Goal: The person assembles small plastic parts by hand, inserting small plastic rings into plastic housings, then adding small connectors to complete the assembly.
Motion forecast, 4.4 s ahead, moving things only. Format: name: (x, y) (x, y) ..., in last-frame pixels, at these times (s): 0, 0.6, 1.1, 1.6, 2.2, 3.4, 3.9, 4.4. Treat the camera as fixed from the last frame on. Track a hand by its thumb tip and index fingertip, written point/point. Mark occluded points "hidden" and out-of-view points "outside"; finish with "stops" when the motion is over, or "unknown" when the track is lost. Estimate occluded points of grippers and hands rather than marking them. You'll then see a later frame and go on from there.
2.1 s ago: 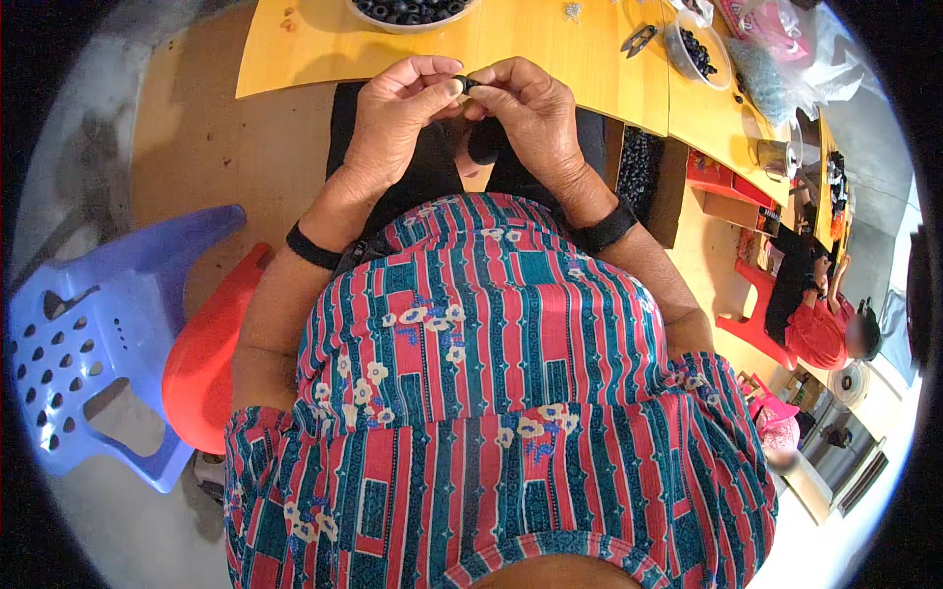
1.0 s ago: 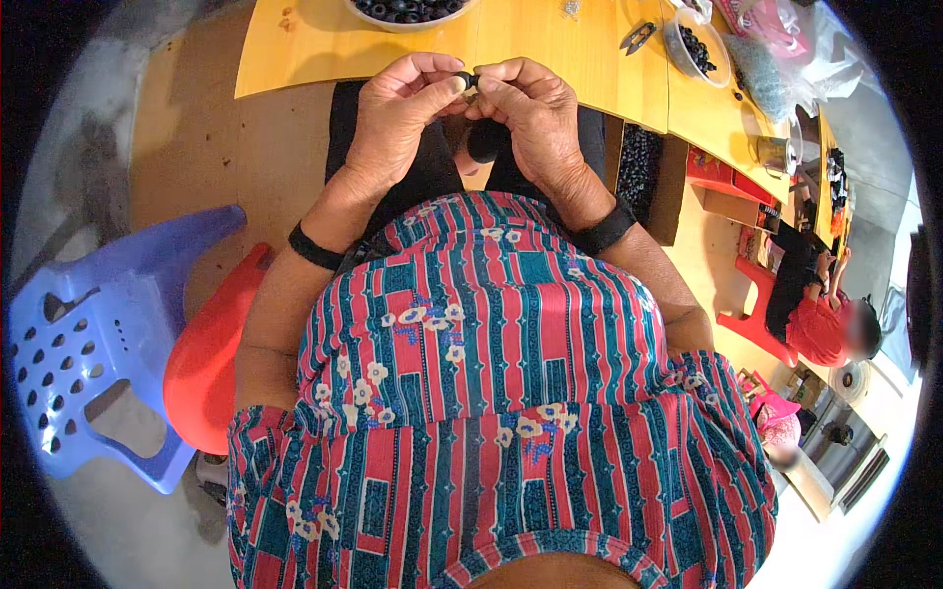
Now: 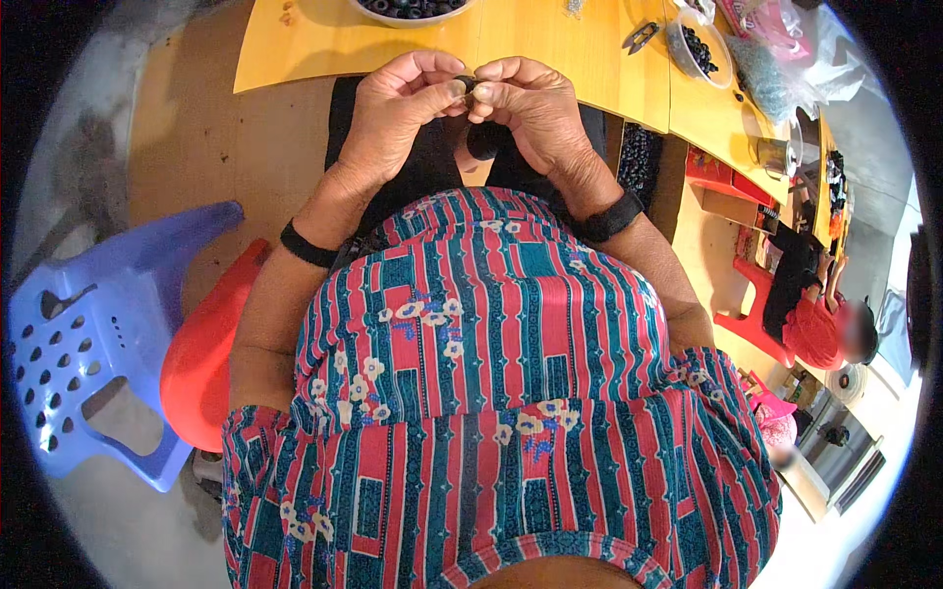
left hand: (452, 87)/(457, 70) (455, 88)/(455, 70) (452, 87)/(453, 71) (455, 88)/(459, 73) (455, 85)/(458, 72) (465, 87)/(469, 32) stops
right hand: (482, 86)/(481, 78) (485, 85)/(479, 87) (477, 90)/(476, 92) (478, 94)/(472, 104) (477, 91)/(474, 101) (481, 101)/(468, 76) (477, 119)/(464, 87) (480, 101)/(486, 91)

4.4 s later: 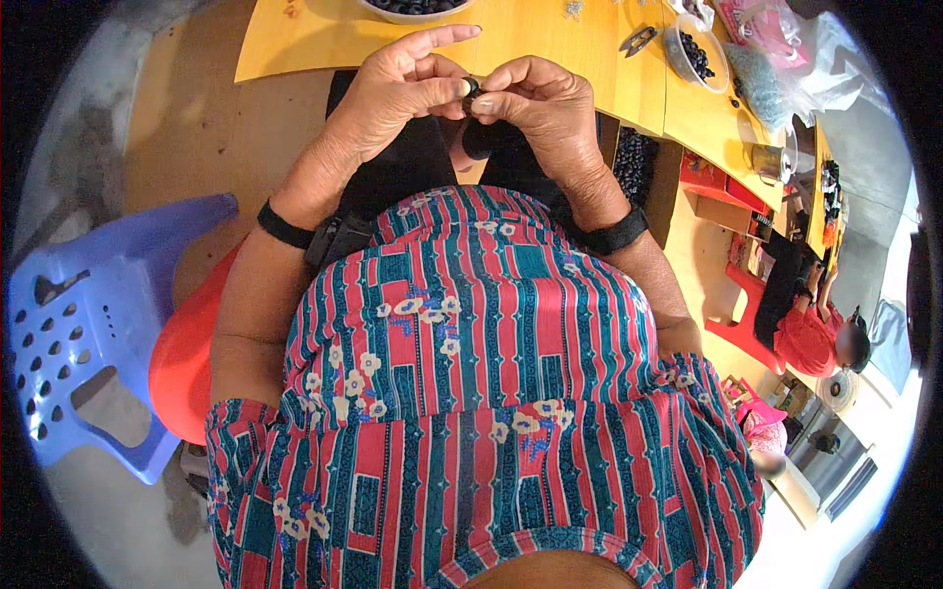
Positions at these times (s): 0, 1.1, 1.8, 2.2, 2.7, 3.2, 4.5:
small black plastic housing with ring: (470, 91) (472, 98) (486, 81) (486, 84) (486, 84) (478, 75) (478, 75)
left hand: (460, 84)/(472, 36) (468, 99)/(483, 50) (471, 70)/(479, 96) (473, 74)/(472, 97) (471, 76)/(476, 97) (465, 72)/(475, 81) (472, 70)/(474, 84)
right hand: (480, 100)/(487, 90) (477, 116)/(465, 97) (484, 97)/(482, 74) (479, 100)/(481, 79) (481, 104)/(482, 80) (480, 92)/(481, 95) (482, 90)/(482, 99)

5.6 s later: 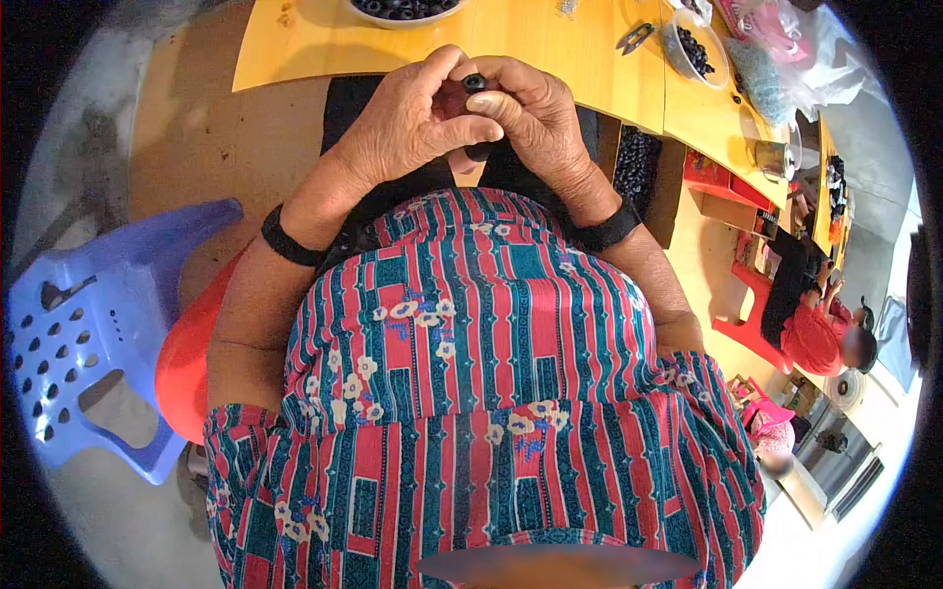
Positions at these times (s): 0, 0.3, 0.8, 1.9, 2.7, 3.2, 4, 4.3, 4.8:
left hand: (501, 129)/(467, 94) (506, 119)/(452, 86) (502, 112)/(465, 93) (461, 63)/(472, 90) (457, 78)/(458, 97) (457, 76)/(457, 94) (476, 85)/(466, 102) (502, 122)/(472, 89) (518, 99)/(491, 57)
right hand: (472, 98)/(461, 74) (474, 98)/(460, 78) (472, 98)/(465, 72) (473, 104)/(473, 62) (470, 109)/(461, 72) (476, 102)/(464, 82) (480, 94)/(475, 79) (487, 88)/(485, 74) (489, 87)/(476, 65)

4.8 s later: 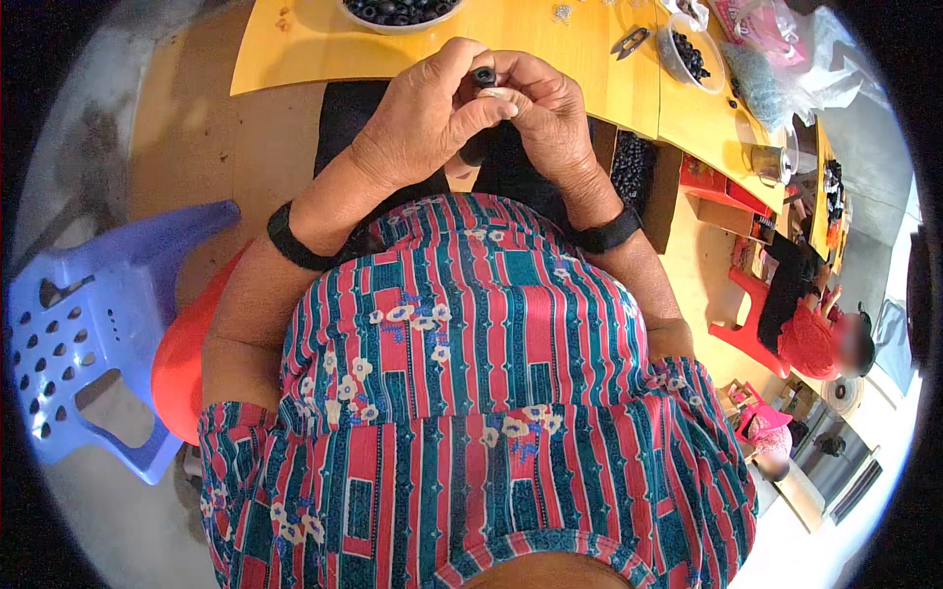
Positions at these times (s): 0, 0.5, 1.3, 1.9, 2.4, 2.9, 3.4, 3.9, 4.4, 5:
small black plastic housing with ring: (483, 77) (488, 70) (473, 85) (489, 80) (503, 72) (494, 75) (489, 76) (484, 80) (484, 62) (489, 70)
left hand: (516, 105)/(491, 63) (497, 84)/(480, 76) (466, 81)/(468, 101) (513, 127)/(479, 82) (529, 123)/(485, 72) (524, 111)/(480, 76) (518, 104)/(471, 79) (470, 63)/(473, 78) (463, 57)/(474, 66) (463, 69)/(475, 75)
right hand: (488, 93)/(476, 71) (482, 89)/(478, 65) (473, 102)/(468, 75) (484, 102)/(483, 65) (496, 95)/(496, 58) (495, 97)/(489, 66) (490, 96)/(483, 67) (488, 98)/(481, 65) (491, 82)/(491, 54) (502, 68)/(490, 55)

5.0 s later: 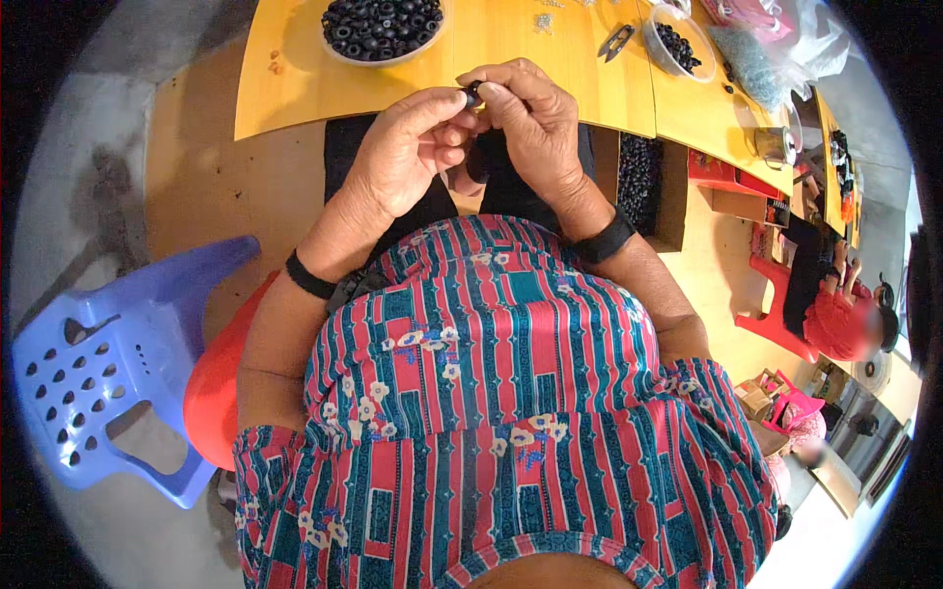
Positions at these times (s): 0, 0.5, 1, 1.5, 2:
right hand: (485, 92)/(471, 80) (485, 91)/(467, 84) (466, 114)/(468, 79) (469, 113)/(473, 75) (476, 111)/(472, 75)

